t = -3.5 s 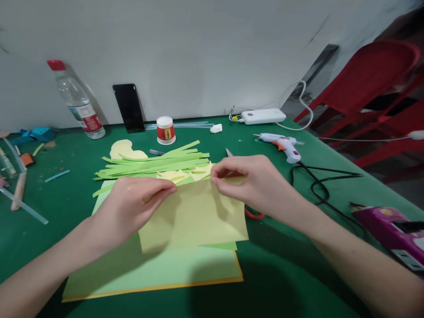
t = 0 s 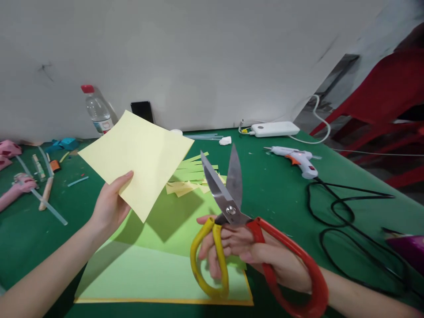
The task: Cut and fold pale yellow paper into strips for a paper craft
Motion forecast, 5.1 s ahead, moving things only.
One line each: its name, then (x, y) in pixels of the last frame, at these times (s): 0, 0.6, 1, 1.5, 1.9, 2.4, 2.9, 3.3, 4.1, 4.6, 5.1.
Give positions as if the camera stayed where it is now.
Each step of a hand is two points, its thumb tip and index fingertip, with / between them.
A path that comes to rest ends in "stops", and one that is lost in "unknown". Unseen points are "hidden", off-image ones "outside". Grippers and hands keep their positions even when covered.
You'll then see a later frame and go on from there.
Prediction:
pale yellow paper sheet: (137, 159) (140, 157) (126, 147) (139, 156) (121, 144) (113, 140) (113, 140) (133, 157) (121, 146) (127, 132) (143, 155)
scissors with red and yellow handles: (240, 231) (242, 241) (242, 238) (250, 237) (249, 240) (248, 244) (246, 247) (247, 245) (250, 254) (267, 240) (278, 231)
left hand: (137, 171)/(135, 159) (136, 172)/(136, 160) (137, 173)/(130, 156) (145, 190)/(143, 171) (133, 189)/(130, 175) (132, 186)/(125, 168) (131, 186)/(125, 167) (135, 200)/(136, 189) (132, 194)/(130, 172) (122, 168)/(119, 172) (126, 163)/(129, 163)
right hand: (230, 256)/(194, 231) (240, 256)/(227, 285) (240, 258)/(214, 257) (234, 246)/(214, 254) (237, 246)/(218, 250) (242, 245)/(219, 262) (239, 261)/(235, 298) (241, 252)/(226, 285) (239, 256)/(246, 297) unknown

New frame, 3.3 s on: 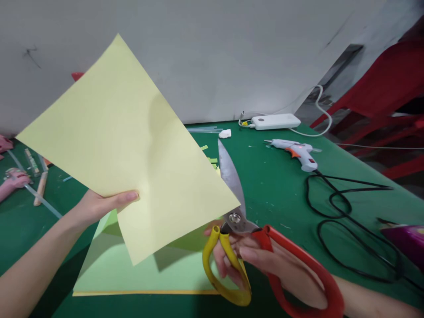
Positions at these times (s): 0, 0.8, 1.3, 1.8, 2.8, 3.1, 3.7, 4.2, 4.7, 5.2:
pale yellow paper sheet: (127, 150) (114, 139) (119, 123) (137, 148) (193, 201) (192, 199) (187, 141) (216, 153) (194, 163) (196, 191)
scissors with red and yellow handles: (246, 238) (248, 247) (265, 233) (276, 223) (270, 208) stops
left hand: (130, 194)/(132, 183) (127, 189)/(125, 166) (116, 161)/(113, 165) (119, 156)/(123, 156) (197, 185)/(173, 213) (173, 176)/(146, 201) (79, 114)/(84, 129) (166, 157)/(175, 140) (176, 176)/(180, 148) (188, 183)/(195, 159)
right hand: (239, 245)/(224, 279) (237, 249)/(243, 289) unknown

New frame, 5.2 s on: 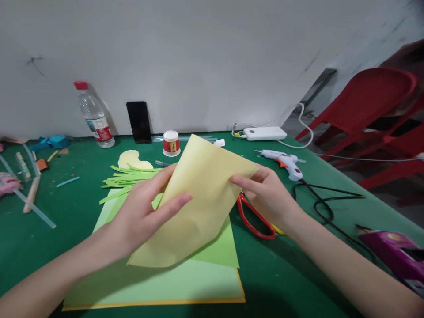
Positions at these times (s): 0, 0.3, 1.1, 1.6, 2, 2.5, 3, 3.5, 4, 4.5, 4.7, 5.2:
pale yellow paper sheet: (195, 199) (192, 208) (177, 266) (180, 274) (178, 263) (197, 234) (224, 250) (225, 255) (211, 239) (191, 235) (186, 227) (188, 240)
left hand: (189, 191)/(195, 169) (175, 179)/(175, 200) (202, 218)/(178, 226) (211, 227)/(192, 239) (207, 217)/(202, 226) (183, 201)/(180, 210) (196, 219)/(201, 228) (201, 227)/(207, 236) (189, 212)/(192, 209) (184, 204)/(187, 212) (180, 197)/(181, 203) (187, 207)/(186, 217)
right hand: (229, 178)/(226, 165) (234, 174)/(234, 170) (217, 198)/(210, 197) (211, 218)/(209, 229) (219, 205)/(216, 205) (234, 195)/(233, 197) (226, 212)/(222, 221) (223, 221)/(219, 230) (240, 210)/(236, 219) (234, 190)/(232, 195) (246, 171)/(244, 175) (198, 203)/(195, 210)

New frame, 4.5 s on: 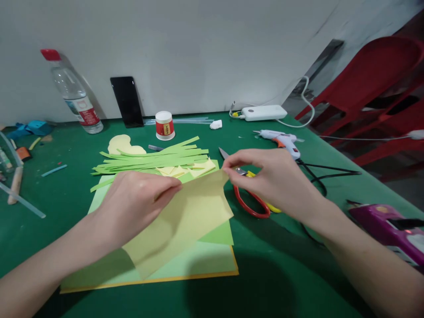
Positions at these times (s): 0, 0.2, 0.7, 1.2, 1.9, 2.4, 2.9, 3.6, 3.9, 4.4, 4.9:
pale yellow paper sheet: (182, 219) (178, 211) (179, 224) (174, 213) (178, 208) (175, 222) (171, 214) (176, 220) (177, 198) (172, 191) (179, 191)
left hand: (175, 188)/(179, 196) (170, 181)/(172, 187) (178, 191)/(178, 201) (166, 183)/(169, 193) (171, 192)/(176, 195) (176, 200)/(183, 200) (163, 193)/(172, 195) (179, 208)/(184, 202) (165, 207)/(173, 199) (161, 190)/(167, 183) (164, 182)/(167, 179)
right hand: (229, 170)/(226, 176) (241, 151)/(239, 155) (189, 186)/(187, 193) (219, 153)/(218, 160) (204, 182)/(198, 189) (200, 186)/(193, 196) (228, 152)/(219, 162) (193, 194)/(189, 203) (217, 163)/(210, 174) (222, 161)/(218, 147) (206, 190)/(195, 190)

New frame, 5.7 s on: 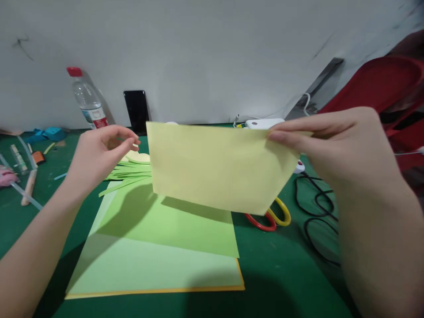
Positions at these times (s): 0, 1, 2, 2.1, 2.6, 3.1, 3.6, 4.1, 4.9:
pale yellow paper sheet: (215, 166) (212, 158) (187, 184) (193, 202) (198, 192) (206, 130) (206, 130) (207, 131) (199, 136)
left hand: (138, 143)/(140, 144) (178, 162)/(178, 175) (181, 169)/(174, 176) (185, 174)/(175, 183) (192, 199)/(190, 206) (117, 124)/(122, 121) (110, 115)/(112, 138) (109, 116)/(112, 139) (125, 124)/(129, 135)
right hand: (264, 137)/(264, 134) (242, 144)/(239, 143) (221, 157)/(218, 143) (202, 185)/(198, 157) (209, 191)/(196, 165) (315, 95)/(293, 106) (307, 95)/(297, 117) (310, 97)/(299, 118) (284, 111)/(280, 106)

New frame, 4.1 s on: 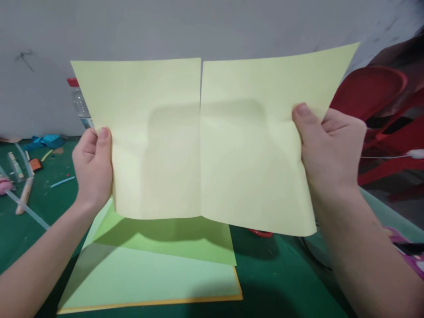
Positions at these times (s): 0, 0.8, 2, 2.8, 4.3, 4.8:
pale yellow paper sheet: (201, 141) (194, 145) (195, 142) (157, 145) (153, 143) (183, 165)
pale yellow paper half sheet: hidden hidden hidden (222, 152) (212, 175) (212, 175)
left hand: (108, 128)/(110, 149) (123, 133)/(127, 144) (143, 148)/(142, 143) (151, 157)/(149, 155) (143, 151)/(144, 152) (158, 168)/(159, 166)
right hand: (296, 110)/(287, 129) (273, 122)/(270, 117) (268, 122)/(270, 114) (232, 157)/(233, 148) unknown

